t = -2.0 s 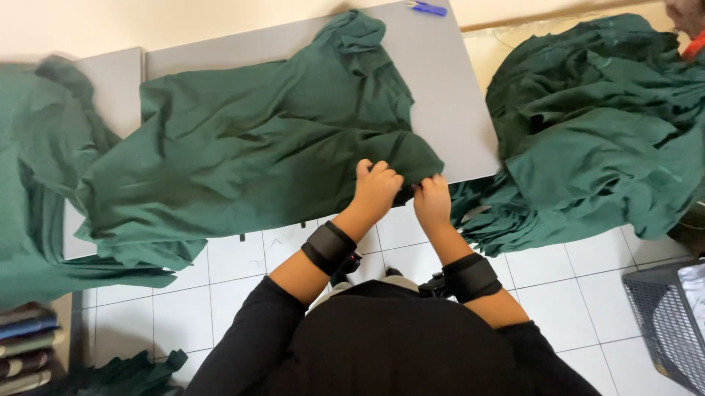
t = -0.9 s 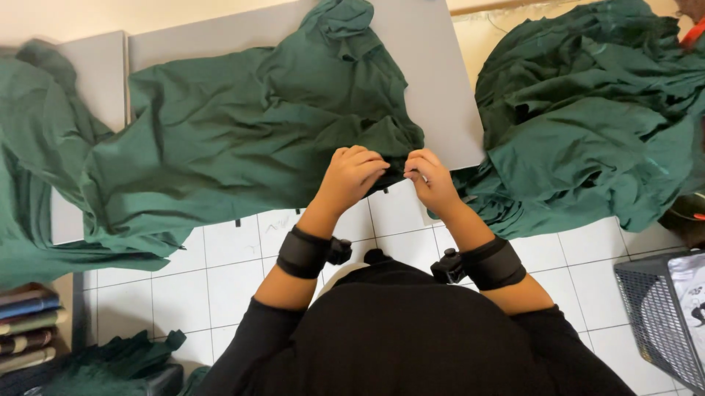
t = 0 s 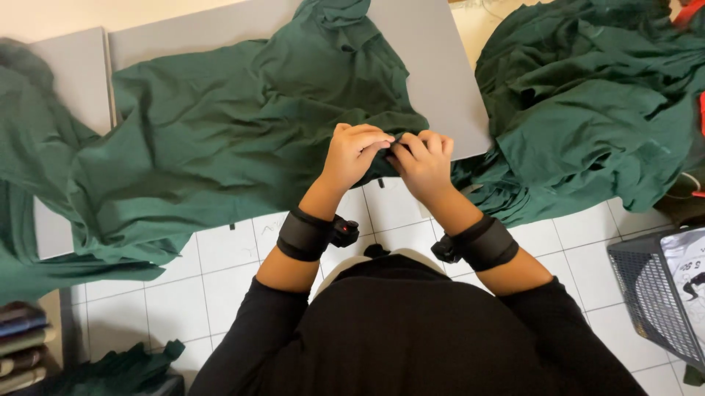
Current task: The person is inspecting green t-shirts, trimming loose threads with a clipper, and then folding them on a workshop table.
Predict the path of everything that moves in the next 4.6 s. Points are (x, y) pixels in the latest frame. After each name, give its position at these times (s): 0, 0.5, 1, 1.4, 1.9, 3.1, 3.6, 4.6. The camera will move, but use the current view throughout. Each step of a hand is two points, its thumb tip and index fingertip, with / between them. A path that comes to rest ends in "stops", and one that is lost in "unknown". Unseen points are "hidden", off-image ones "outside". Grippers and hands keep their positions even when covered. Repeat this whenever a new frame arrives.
left hand: (388, 142)/(390, 140) (361, 176)/(362, 145) (350, 187)/(343, 152) (334, 171)/(332, 147) (316, 160)/(311, 142) (376, 132)/(376, 131) (367, 131)/(374, 130) (374, 161)/(377, 170)
right hand: (395, 152)/(396, 146) (404, 157)/(409, 150) (416, 159)/(411, 157) (455, 139)/(451, 137) (532, 114)/(520, 116) (459, 150)/(455, 145) (415, 152)/(417, 143) (421, 158)/(424, 151)

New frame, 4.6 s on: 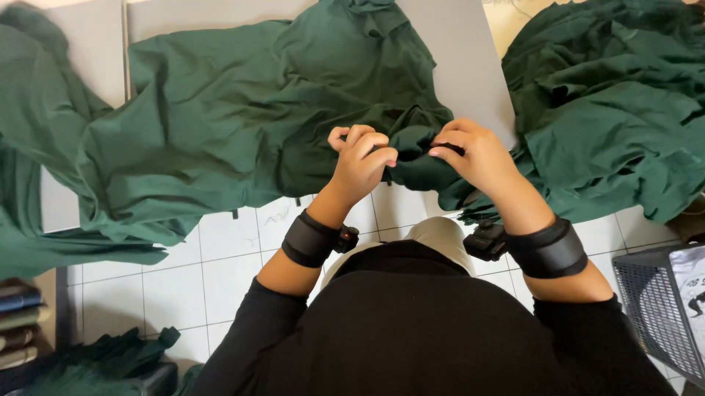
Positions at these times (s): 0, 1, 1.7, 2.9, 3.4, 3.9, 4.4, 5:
green t-shirt: (270, 116) (284, 113) (299, 110) (298, 113) (283, 111) (281, 109) stops
left hand: (387, 153)/(391, 161) (378, 134)/(384, 143) (411, 125)/(415, 130) (433, 129)/(424, 136) (379, 108)/(382, 121) (431, 160)/(417, 110) (394, 137)/(389, 122) (403, 127)/(407, 123)
right hand: (435, 152)/(438, 145) (482, 128)/(486, 131) (461, 153)/(478, 136) (457, 148)/(469, 124) (461, 152)/(467, 152) (433, 137)/(444, 125) (447, 132)/(449, 126) (440, 150)/(433, 141)

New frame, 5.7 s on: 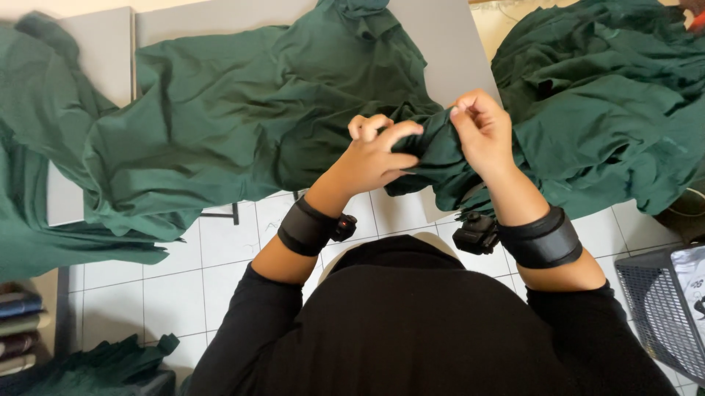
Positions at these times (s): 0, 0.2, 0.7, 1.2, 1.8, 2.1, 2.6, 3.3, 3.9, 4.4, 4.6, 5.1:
green t-shirt: (270, 112) (269, 113) (267, 117) (267, 120) (267, 116) (266, 118) (267, 116) (263, 116) (270, 119) (269, 121) (268, 123) (269, 131)
left hand: (408, 171)/(408, 169) (392, 181)/(393, 188) (385, 145)/(397, 144) (373, 163)/(384, 160) (399, 145)/(397, 152) (393, 172)/(389, 181) (402, 143)/(402, 138) (431, 169)/(425, 162) (448, 192)/(440, 159) (419, 189)/(401, 191) (382, 189)/(382, 185) (304, 259)/(309, 250)
right hand: (456, 111)/(459, 112) (514, 72)/(512, 80) (403, 175)/(410, 156) (464, 135)/(464, 133) (422, 152)/(426, 141) (472, 121)/(467, 122) (432, 163)/(421, 138) (467, 162)/(460, 136) (469, 152)/(474, 159) (487, 127)/(484, 123) (585, 137)/(576, 118) (481, 232)/(473, 224)

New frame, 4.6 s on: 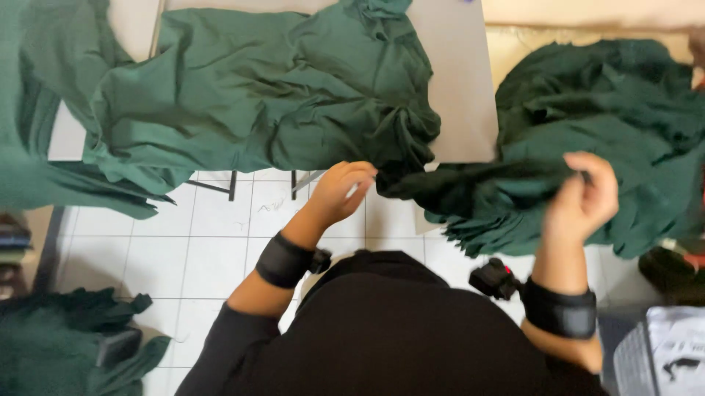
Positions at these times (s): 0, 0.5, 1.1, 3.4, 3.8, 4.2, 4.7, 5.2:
green t-shirt: (275, 93) (274, 102) (289, 87) (302, 33) outside (294, 10) (283, 2) outside
left hand: (370, 184)/(369, 180) (279, 236)/(286, 228) (186, 177)/(182, 162) unknown
right hand: (577, 180)/(572, 159) (459, 252)/(454, 243) (428, 187)/(438, 172) (517, 171)/(539, 177) outside (439, 7)/outside (426, 120)/(456, 116) (491, 132)/(509, 122)

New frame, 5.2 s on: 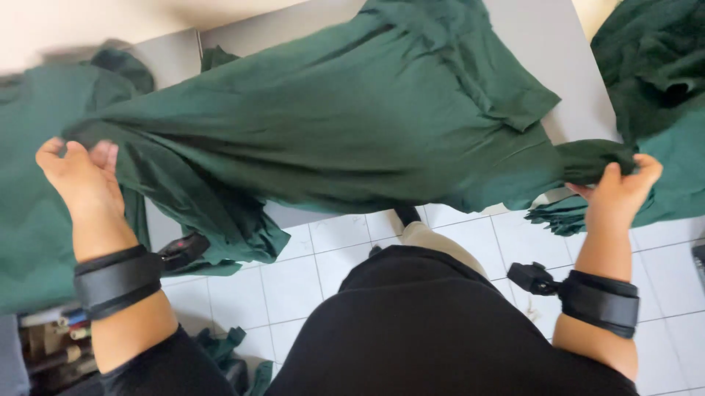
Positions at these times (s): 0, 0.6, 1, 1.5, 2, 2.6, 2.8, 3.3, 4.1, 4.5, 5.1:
green t-shirt: (358, 126) (361, 129) (364, 130) (399, 132) (395, 135) (403, 131) (405, 127) (427, 134) (431, 122) (437, 119) (431, 116)
left hand: (81, 147)/(71, 142) (355, 221)/(355, 197) (398, 224)/(382, 182) (410, 228)/(373, 198) (389, 242)/(368, 208) (440, 53)/(454, 49) (467, 51)/(481, 55) (474, 83)/(504, 75) (493, 72)/(505, 77) (499, 66)/(506, 65) (482, 63)/(521, 49)
right hand: (604, 168)/(627, 154) (550, 161)/(564, 137) (539, 120)/(547, 109) outside (495, 82)/(509, 80) (509, 135)/(507, 98) (511, 139)/(510, 99) (520, 144)/(521, 108) (513, 138)/(507, 118) (523, 136)/(507, 97) (516, 145)/(506, 99)

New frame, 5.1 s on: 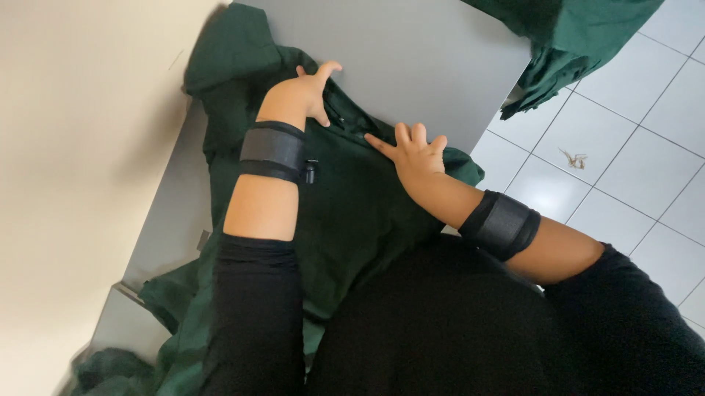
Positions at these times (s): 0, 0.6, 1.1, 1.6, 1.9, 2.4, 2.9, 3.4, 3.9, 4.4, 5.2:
green t-shirt: (325, 209) (342, 223) (300, 298) (295, 374) (335, 352) (370, 363) outside outside (332, 377) (301, 387) (263, 390)
left hand: (318, 126)/(337, 74) (280, 94)/(282, 88) (184, 315)/(194, 311) outside outside outside outside outside outside outside outside
right hand: (413, 159)/(367, 134) (480, 171)/(473, 151) (429, 183)/(415, 158) (410, 255)/(394, 250) (394, 251)/(384, 260) (357, 291)/(349, 295) (276, 282)/(274, 286) (249, 270)/(245, 270) unknown

